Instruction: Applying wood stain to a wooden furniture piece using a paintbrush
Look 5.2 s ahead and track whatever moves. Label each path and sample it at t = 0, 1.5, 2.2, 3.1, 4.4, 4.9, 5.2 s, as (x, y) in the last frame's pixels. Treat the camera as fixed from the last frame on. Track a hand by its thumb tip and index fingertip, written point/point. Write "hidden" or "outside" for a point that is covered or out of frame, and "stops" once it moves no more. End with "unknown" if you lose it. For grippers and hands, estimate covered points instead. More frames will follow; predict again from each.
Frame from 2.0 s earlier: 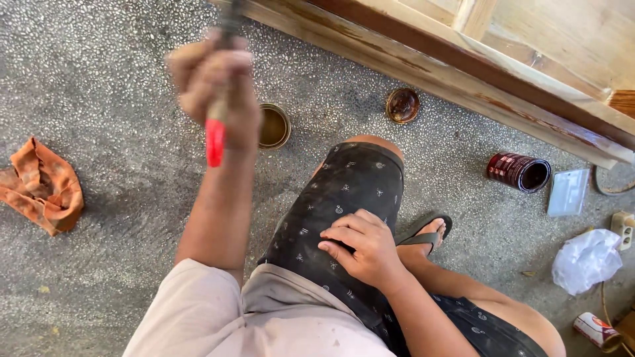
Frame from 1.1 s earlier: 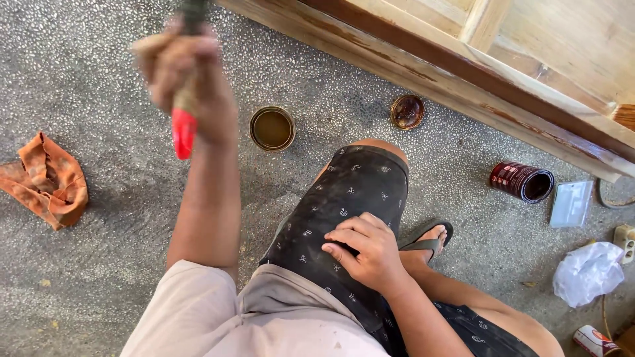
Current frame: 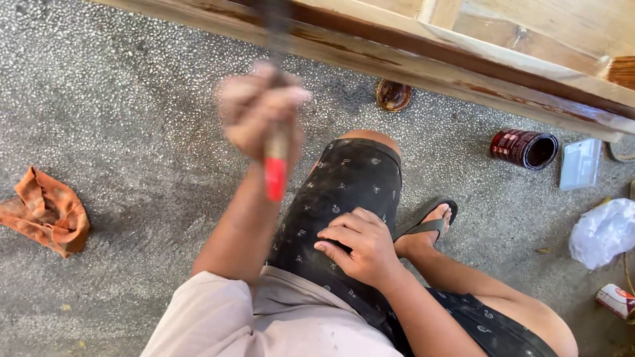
paintbrush with red-tipped wooden handle: (277, 94) (84, 4) outside (297, 87) (370, 141) (420, 152) (488, 213)
left hand: (299, 92)/(303, 106) outside outside (293, 86)/(305, 58) (414, 101)/(416, 104) (458, 127)/(457, 111) (490, 195)/(542, 183)
right hand: (318, 244)/(322, 237) (323, 250)/(324, 241) (326, 248)/(327, 238) (327, 254)/(328, 243) (330, 246)/(331, 233) (334, 240)/(340, 224) (442, 240)/(513, 230)

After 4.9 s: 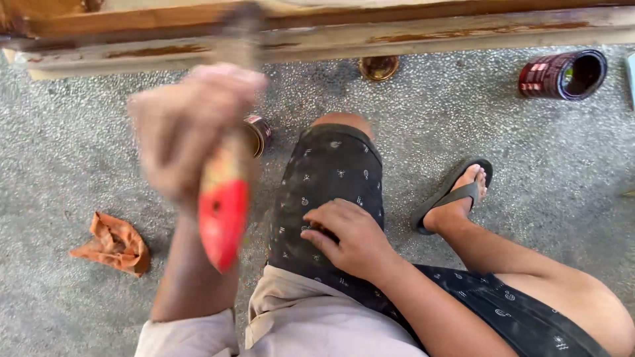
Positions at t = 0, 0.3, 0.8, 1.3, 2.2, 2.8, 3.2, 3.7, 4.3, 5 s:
paintbrush with red-tipped wooden handle: (231, 134) (408, 174) (464, 156) (372, 89) (348, 105) (503, 80) (482, 68) (432, 91) (538, 83) (570, 86)
left hand: (258, 106)/(256, 94) (414, 157)/(438, 129) (393, 188)/(367, 180) (418, 206)/(416, 193) (408, 205)/(403, 195) (411, 204)/(403, 193) (408, 204)/(399, 195) (404, 206)/(403, 191) (402, 210)/(393, 202) (404, 215)/(396, 208)
right hand: (305, 236)/(307, 220) (382, 212)/(453, 186) (429, 136)/(453, 135) (349, 70)/(372, 50) (330, 94)/(333, 78) (482, 55)/(500, 49) (457, 44)/(476, 35) (410, 81)/(405, 66) (519, 66)/(536, 62) (544, 60)/(561, 64)

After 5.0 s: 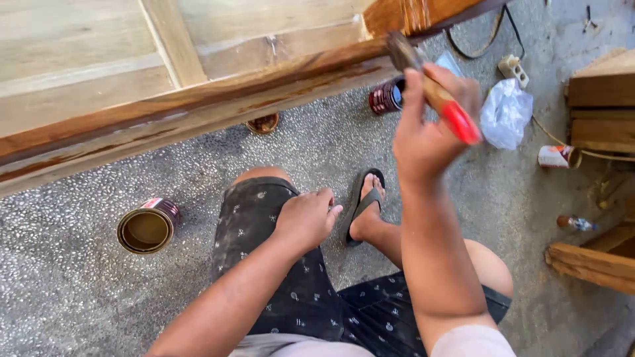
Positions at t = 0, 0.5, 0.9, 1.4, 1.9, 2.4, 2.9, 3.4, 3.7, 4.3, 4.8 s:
paintbrush with red-tipped wooden handle: (431, 87) (414, 83) (425, 104) (384, 94) (414, 87) (457, 76) (393, 110) (349, 100) (280, 98) (491, 82) (427, 52)
left hand: (337, 212)/(327, 208) (336, 207)/(326, 205) (336, 205)/(324, 202) (338, 212)/(328, 207) (338, 213)/(327, 210) (336, 212)/(324, 209) (340, 216)/(331, 210) (336, 206)/(323, 212) (340, 206)/(333, 200) (338, 216)/(327, 214) (318, 205)/(307, 199)
right hand: (407, 71)/(419, 72) (395, 73)/(403, 69) (404, 90)/(415, 85) (368, 87)/(375, 81) (399, 80)/(406, 73) (449, 62)/(459, 52) (389, 108)/(384, 102) (336, 98)/(323, 114) (258, 92)/(256, 80) (469, 73)/(484, 68) (422, 52)/(427, 51)

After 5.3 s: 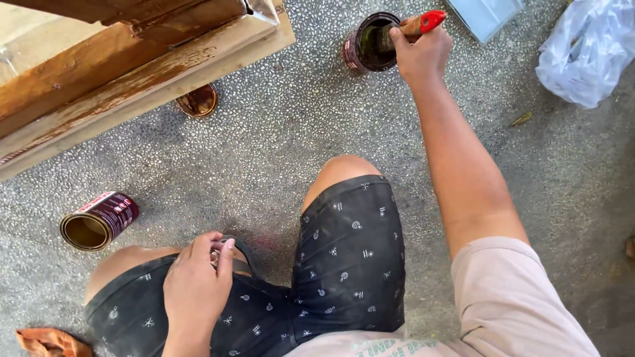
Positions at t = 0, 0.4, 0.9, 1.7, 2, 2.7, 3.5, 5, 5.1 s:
paintbrush with red-tipped wooden handle: (405, 29) (411, 28) (391, 33) (405, 147) (156, 260) (22, 240) (190, 68) (284, 78) (200, 141)
left hand: (228, 247)/(217, 240) (222, 250)/(213, 239) (224, 248)/(214, 240) (282, 205)/(269, 198) (320, 211)/(315, 211) (308, 222)/(303, 214) (301, 254)/(294, 240) (298, 296)/(283, 274) (306, 306)/(291, 290)
right hand: (396, 32)/(404, 27) (406, 32)/(413, 27) (388, 44)/(391, 40) (390, 149)/(410, 127) (132, 254)/(131, 261) (42, 234)/outside (170, 40)/(140, 36) (260, 72)/(257, 72) (197, 130)/(183, 138)

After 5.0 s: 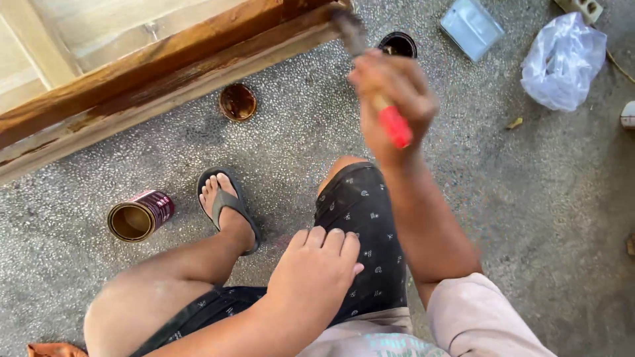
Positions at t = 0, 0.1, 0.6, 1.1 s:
paintbrush with red-tipped wooden handle: (370, 77) (310, 119) (280, 129) (153, 134)
left hand: (358, 267)/(345, 246) (365, 275)/(352, 259) (366, 301)/(357, 287) (349, 286)/(342, 279)
right hand: (352, 75)/(355, 72) (307, 113)/(302, 115) (272, 123)/(268, 115) (155, 138)/(134, 122)

